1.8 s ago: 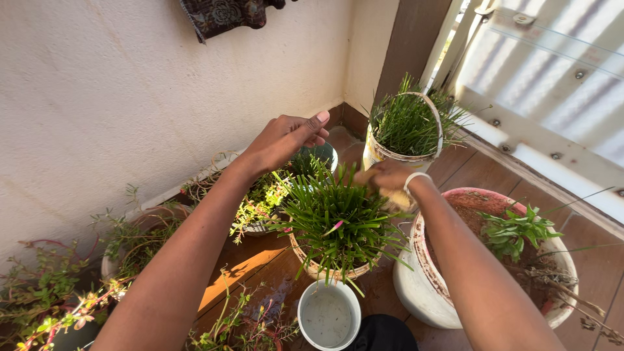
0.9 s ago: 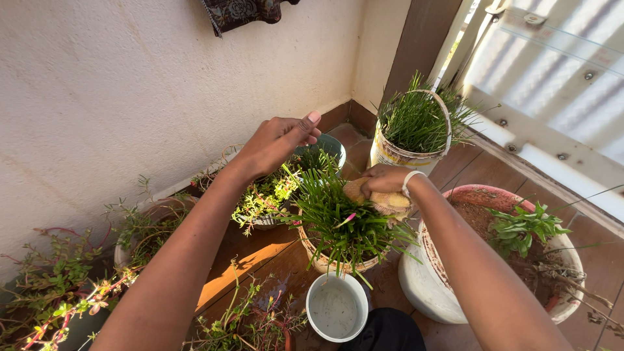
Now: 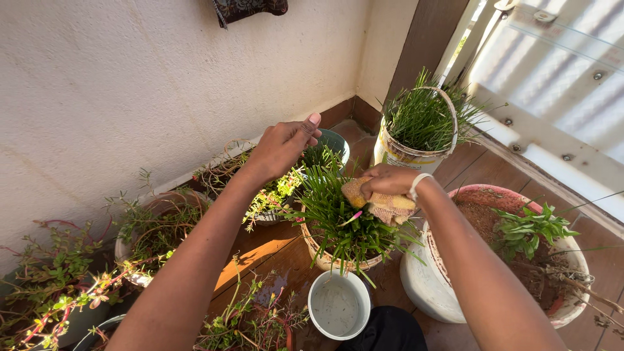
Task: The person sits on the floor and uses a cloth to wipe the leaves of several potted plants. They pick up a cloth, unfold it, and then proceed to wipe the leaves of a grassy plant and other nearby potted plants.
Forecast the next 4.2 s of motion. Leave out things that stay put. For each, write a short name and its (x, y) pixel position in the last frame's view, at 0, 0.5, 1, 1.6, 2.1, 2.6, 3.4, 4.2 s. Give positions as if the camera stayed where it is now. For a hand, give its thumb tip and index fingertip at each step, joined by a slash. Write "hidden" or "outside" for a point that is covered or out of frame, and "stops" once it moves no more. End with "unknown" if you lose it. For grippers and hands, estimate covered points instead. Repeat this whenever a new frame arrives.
yellow and pink checked cloth: (380, 201) (464, 155) (405, 154) (389, 156) (376, 179) (379, 157) (373, 172) (369, 175)
left hand: (318, 117)/(315, 142) (359, 172)/(366, 171) (345, 202)/(338, 203) (336, 219)/(332, 216) (337, 217)/(331, 214) (339, 214)/(332, 211) stops
right hand: (366, 195)/(365, 192) (465, 132)/(446, 113) (429, 176)/(401, 160) (413, 170)/(392, 172) (404, 195)/(382, 195) (403, 172)/(378, 172) (396, 184)/(366, 187) (394, 178)/(365, 187)

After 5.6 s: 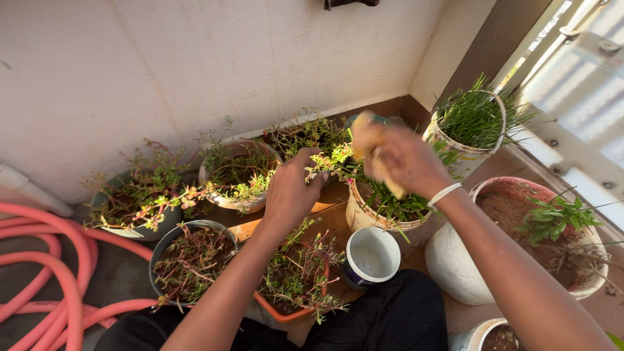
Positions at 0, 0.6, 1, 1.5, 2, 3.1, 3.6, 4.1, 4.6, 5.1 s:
yellow and pink checked cloth: (373, 151) (288, 189) (316, 188) (307, 205) (329, 212) (337, 188) (351, 180) (368, 195) (454, 142) (435, 201)
left hand: (326, 175)/(316, 151) (278, 177)/(280, 172) (267, 180)/(261, 176) (299, 192)/(302, 180) (319, 191)/(318, 189) (308, 175)/(287, 154) (327, 170)/(321, 147) (354, 150)/(344, 147) (410, 202)/(419, 174) (394, 204)/(398, 185)
right hand: (381, 144)/(379, 119) (314, 183)/(308, 175) (338, 166)/(334, 167) (322, 182)/(315, 178) (336, 144)/(343, 131) (374, 176)/(387, 157) (389, 164)/(388, 154) (394, 198)/(370, 180) (471, 166)/(468, 144) (447, 212)/(430, 198)

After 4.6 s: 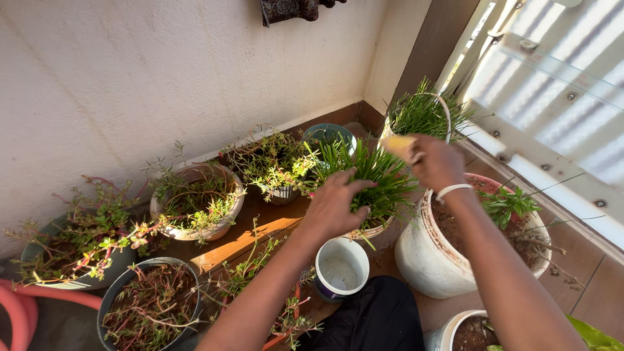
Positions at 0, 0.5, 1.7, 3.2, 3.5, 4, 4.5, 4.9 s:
yellow and pink checked cloth: (400, 147) (389, 206) (375, 194) (413, 170) (344, 186) (387, 166) (337, 183) (396, 165)
left hand: (364, 212)/(369, 183) (350, 215)/(352, 196) (344, 215)/(347, 199) (332, 216)/(342, 199) (328, 219)/(337, 203) (305, 179)/(310, 172) (302, 173)/(308, 162) (376, 167)/(350, 134)
right hand: (417, 168)/(412, 148) (401, 216)/(384, 204) (392, 208)/(372, 198) (430, 196)/(415, 158) (354, 207)/(339, 189) (405, 184)/(381, 157) (359, 200)/(342, 184) (401, 155)/(397, 137)

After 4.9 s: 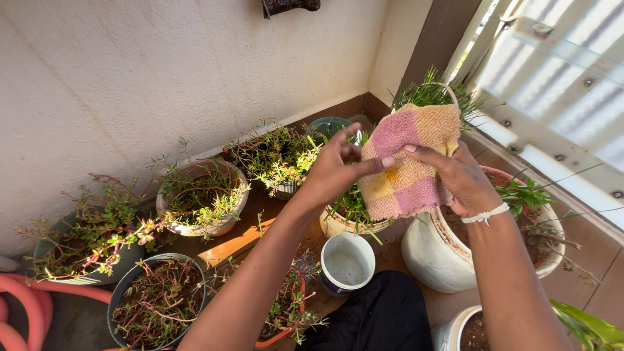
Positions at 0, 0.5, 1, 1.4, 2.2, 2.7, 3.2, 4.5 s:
yellow and pink checked cloth: (408, 161) (418, 154) (432, 150) (371, 181) (376, 191) (410, 127) (396, 202) (414, 151)
left hand: (386, 163)/(359, 129) (390, 146)/(372, 128) (357, 192)/(359, 184) (345, 199)/(342, 200) (346, 205)/(344, 205) (346, 207)/(345, 205) (345, 205)/(344, 205) (358, 162)/(354, 142)
right hand: (412, 151)/(408, 132) (424, 149)/(422, 130) (434, 151)/(437, 140) (389, 196)/(385, 183) (394, 204)/(395, 189) (429, 147)/(431, 132) (417, 211)/(422, 205) (419, 147)/(424, 116)

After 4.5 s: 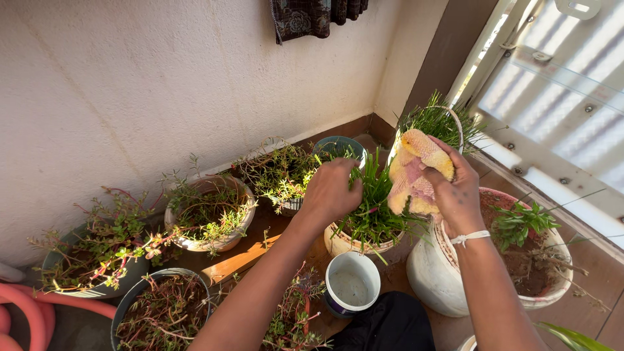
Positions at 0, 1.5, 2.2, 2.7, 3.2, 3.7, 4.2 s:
yellow and pink checked cloth: (417, 174) (341, 180) (349, 211) (373, 173) (392, 175) (344, 202) (404, 164)
left hand: (362, 182)/(358, 163) (290, 211)/(290, 205) (271, 254)/(265, 259) (266, 268)/(258, 282) (262, 268)/(253, 277) (267, 272)/(258, 284) (268, 273)/(260, 286)
right hand: (422, 169)/(427, 139) (347, 197)/(340, 167) (363, 221)/(343, 199) (385, 184)/(370, 163) (392, 183)/(382, 153) (356, 209)/(337, 195) (405, 172)/(399, 145)

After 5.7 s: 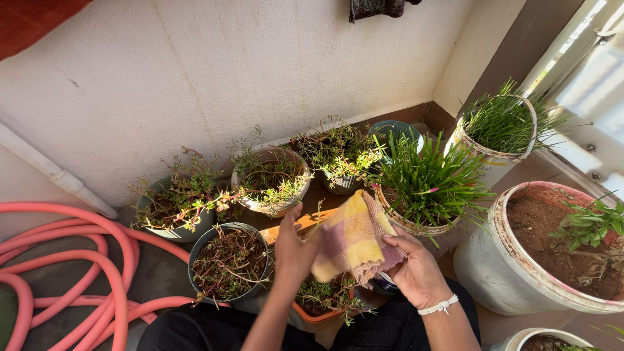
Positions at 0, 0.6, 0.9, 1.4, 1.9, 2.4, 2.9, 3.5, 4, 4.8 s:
yellow and pink checked cloth: (355, 239) (355, 239) (353, 239) (412, 316) (421, 347) (422, 346) (425, 348) outside (440, 278) (423, 283)
left hand: (326, 226)/(304, 210) (301, 220)/(299, 218) (295, 230)/(303, 230) (347, 296)/(338, 286) outside/(379, 349) outside/(376, 350) outside (382, 343)/(376, 335) (389, 244)/(390, 245) (408, 275)/(414, 264)
right hand: (391, 237)/(378, 221) (422, 209)/(406, 205) (412, 225)/(399, 219) (478, 302)/(467, 298) outside outside outside (477, 327)/(478, 317) (504, 258)/(500, 250) (441, 265)/(431, 252)

